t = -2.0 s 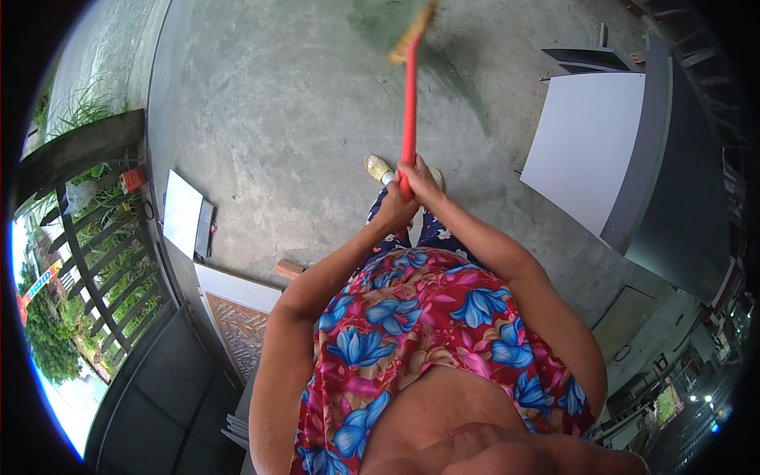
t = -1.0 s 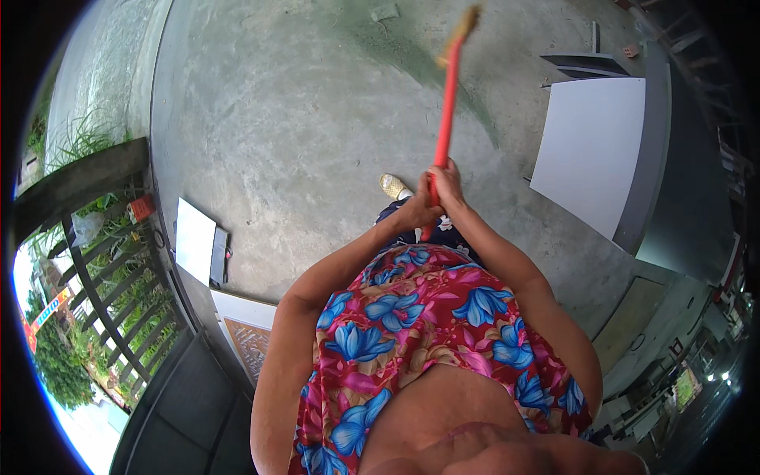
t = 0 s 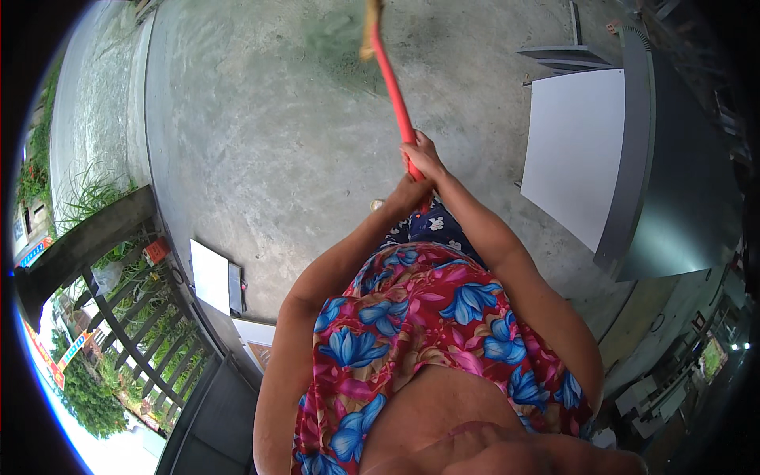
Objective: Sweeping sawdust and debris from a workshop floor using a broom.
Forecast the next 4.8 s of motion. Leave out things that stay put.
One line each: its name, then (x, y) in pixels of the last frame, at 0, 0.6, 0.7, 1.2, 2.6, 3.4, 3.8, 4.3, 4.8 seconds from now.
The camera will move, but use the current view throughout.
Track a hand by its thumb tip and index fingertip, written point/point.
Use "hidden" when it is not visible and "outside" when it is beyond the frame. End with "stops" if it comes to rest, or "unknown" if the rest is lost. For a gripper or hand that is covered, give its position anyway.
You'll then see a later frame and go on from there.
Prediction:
red-handled broom: (392, 85) (411, 84) (379, 75) (420, 134) (403, 44) (392, 25) (545, 34) outside (629, 40)
greenish sawdust pile: (344, 45) (314, 45) (314, 45) (314, 45) (314, 45) (314, 45) (314, 45) (314, 45) hidden
left hand: (432, 188)/(431, 190) (428, 147)/(421, 152) (416, 139)/(410, 147) (400, 189)/(393, 195) (432, 153)/(424, 164) (461, 113)/(457, 121) (520, 106)/(512, 111) (518, 78)/(513, 83) (588, 75)/(583, 72)
right hand: (402, 145)/(406, 140) (406, 130)/(409, 134) (388, 121)/(391, 123) (390, 165)/(391, 167) (406, 123)/(408, 108) (420, 94)/(417, 86) (502, 79)/(509, 80) (472, 53)/(470, 54) (578, 49)/(579, 51)

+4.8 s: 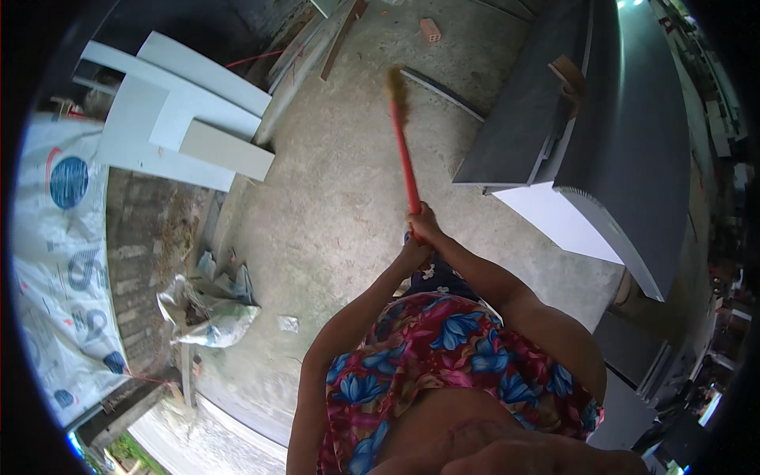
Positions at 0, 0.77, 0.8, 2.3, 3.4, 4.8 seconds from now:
red-handled broom: (403, 145) (357, 83) (361, 72) (402, 9) (361, 5) outside
left hand: (432, 245)/(428, 247) (432, 140)/(435, 144) (435, 135)/(436, 139) (448, 27)/(451, 31) (417, 6)/(421, 7) outside
right hand: (408, 217)/(410, 209) (398, 135)/(394, 131) (402, 127)/(399, 122) (425, 35)/(426, 39) (399, 25)/(399, 23) outside

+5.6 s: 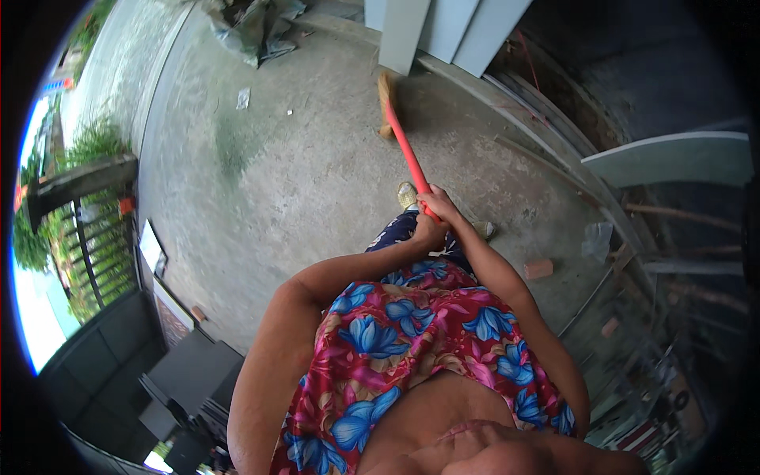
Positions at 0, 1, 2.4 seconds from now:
red-handled broom: (401, 140) (315, 151) (250, 181)
left hand: (447, 225)/(438, 226) (341, 221)/(335, 212) (303, 204)/(297, 204)
right hand: (419, 195)/(418, 193) (337, 200)/(340, 198) (288, 197)/(290, 192)

